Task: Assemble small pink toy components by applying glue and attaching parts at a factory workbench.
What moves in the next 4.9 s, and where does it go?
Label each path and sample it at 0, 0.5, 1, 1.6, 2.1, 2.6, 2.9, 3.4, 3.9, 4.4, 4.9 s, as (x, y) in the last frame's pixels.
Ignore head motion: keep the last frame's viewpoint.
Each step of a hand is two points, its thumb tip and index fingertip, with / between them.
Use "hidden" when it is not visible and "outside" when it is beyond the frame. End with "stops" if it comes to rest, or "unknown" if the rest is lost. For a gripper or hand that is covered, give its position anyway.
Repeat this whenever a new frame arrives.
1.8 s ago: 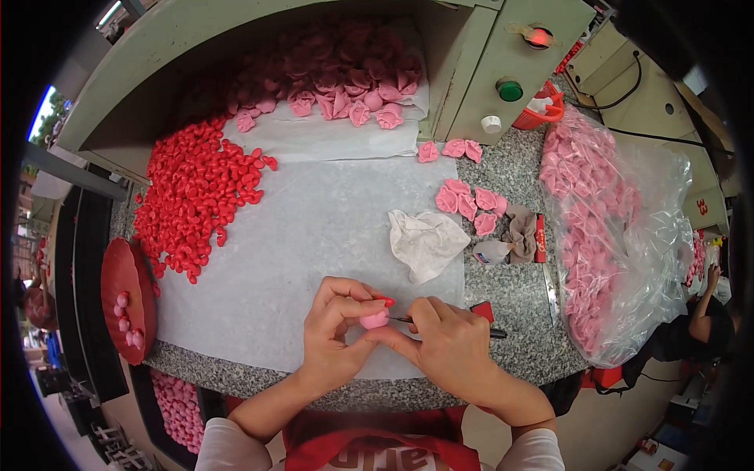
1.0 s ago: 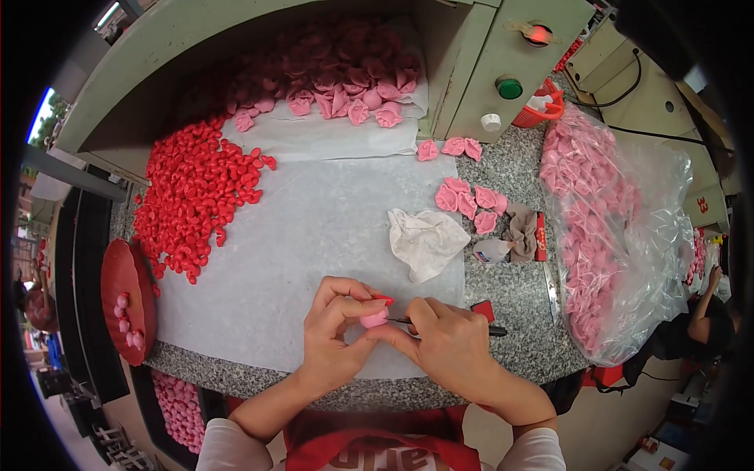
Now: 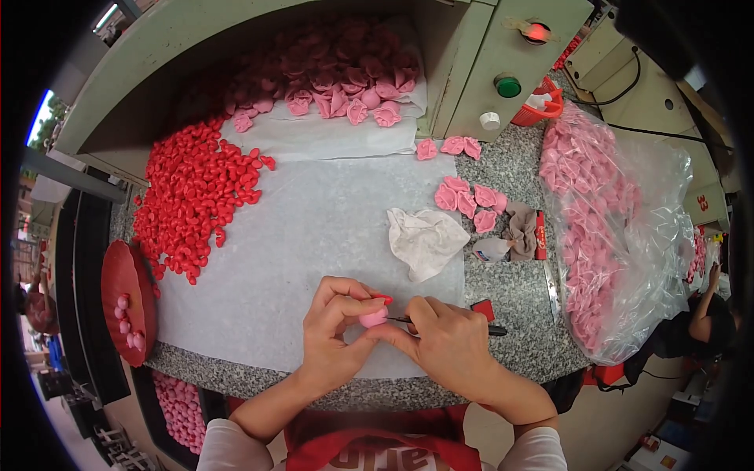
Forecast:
pink toy figure with red feet: (373, 317) (373, 317) (377, 317) (381, 324) (382, 322) (382, 323) (385, 327) (385, 325) (385, 327) stops
black-handled craft knife: (405, 319) (405, 318) (409, 317) (411, 331) (409, 330) (408, 332) (405, 331) (404, 335) stops
left hand: (385, 327)/(382, 306) (383, 326)/(382, 306) (384, 326)/(383, 304) (365, 324)/(397, 305) (367, 320)/(398, 303) (368, 319)/(400, 302) (369, 320)/(394, 308) (368, 318)/(392, 312) (370, 316)/(394, 314) (370, 318)/(393, 320) unknown

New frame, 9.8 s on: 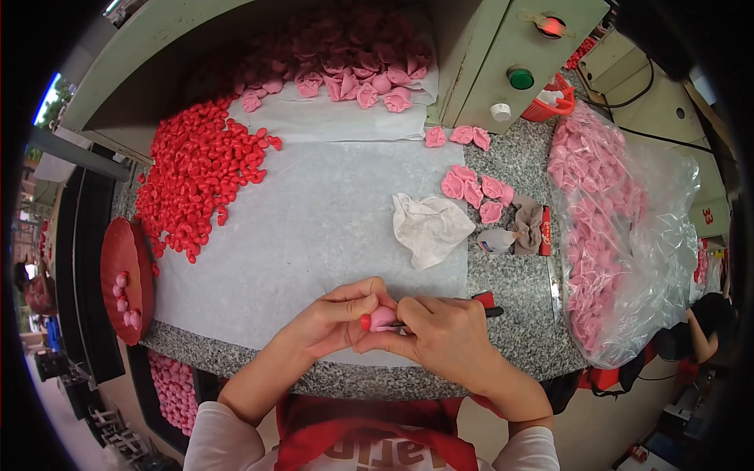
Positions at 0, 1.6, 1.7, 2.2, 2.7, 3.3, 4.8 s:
pink toy figure with red feet: (381, 318) (380, 318) (381, 312) (377, 294) (377, 301) stops
black-handled craft knife: (399, 324) (399, 326) (401, 318) (418, 301) (409, 304) stops
left hand: (374, 292)/(386, 304) (367, 293)/(383, 306) (366, 295)/(382, 298) (377, 317)/(372, 272) (370, 309)/(378, 282) (371, 309)/(379, 288) (380, 308)/(379, 291)
right hand: (367, 346)/(408, 318) (367, 345)/(410, 321) (369, 341)/(415, 319) (380, 325)/(427, 307) (376, 323)/(419, 307) (377, 319)/(421, 308) (377, 317)/(424, 310)

